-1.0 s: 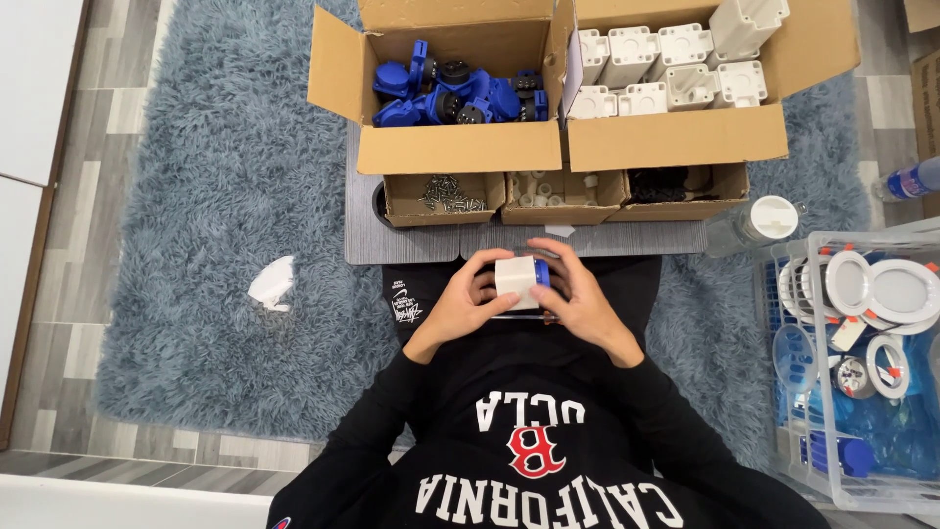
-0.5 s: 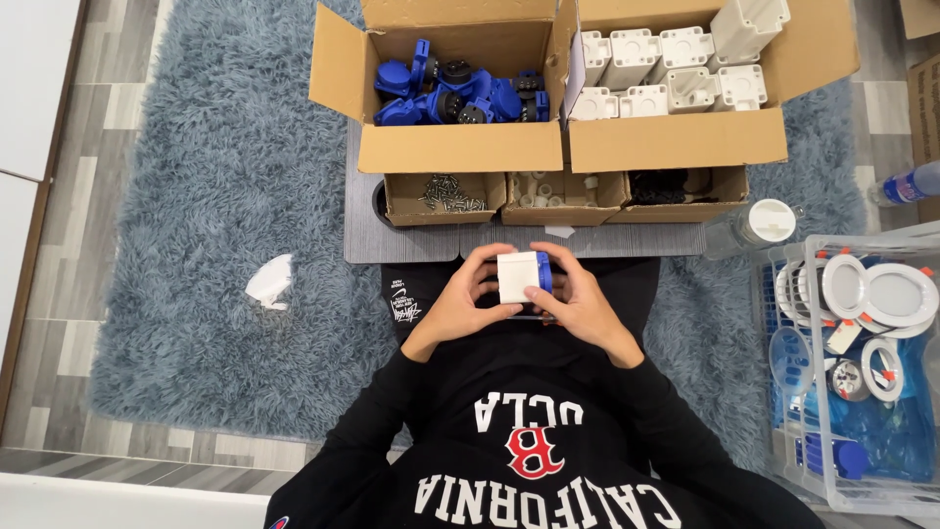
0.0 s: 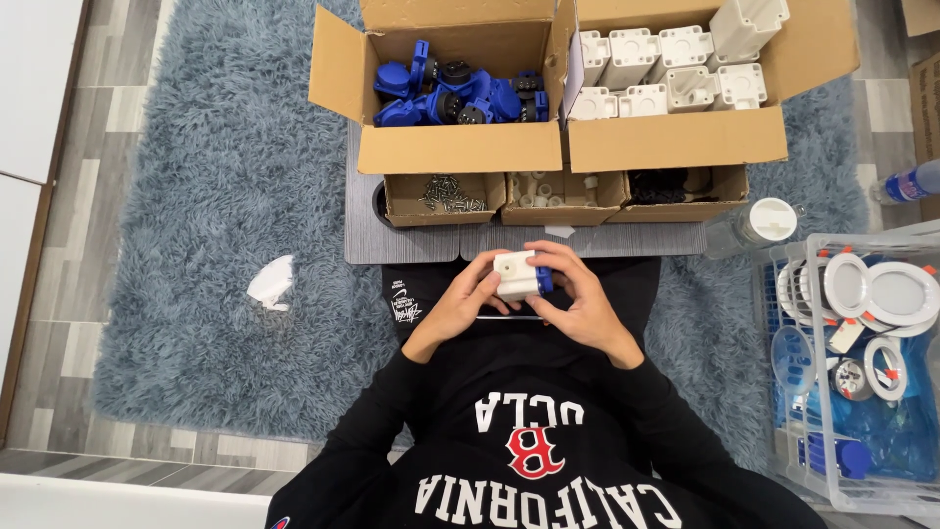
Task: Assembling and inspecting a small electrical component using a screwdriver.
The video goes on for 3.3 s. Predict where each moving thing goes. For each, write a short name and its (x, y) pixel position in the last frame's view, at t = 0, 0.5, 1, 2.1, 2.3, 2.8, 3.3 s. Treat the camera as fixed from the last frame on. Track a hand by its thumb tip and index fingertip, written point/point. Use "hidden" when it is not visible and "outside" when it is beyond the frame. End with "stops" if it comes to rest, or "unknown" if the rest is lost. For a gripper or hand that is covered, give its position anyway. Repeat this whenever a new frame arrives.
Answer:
left hand: (498, 273)/(515, 254) (513, 298)/(506, 248) (521, 307)/(511, 250) (521, 312)/(508, 245) (518, 302)/(508, 245) (509, 294)/(513, 256) (523, 323)/(524, 264)
right hand: (525, 299)/(526, 259) (539, 277)/(532, 241) (524, 304)/(530, 249) (531, 291)/(530, 245) (526, 303)/(528, 252) (523, 308)/(521, 254) (533, 282)/(528, 249)

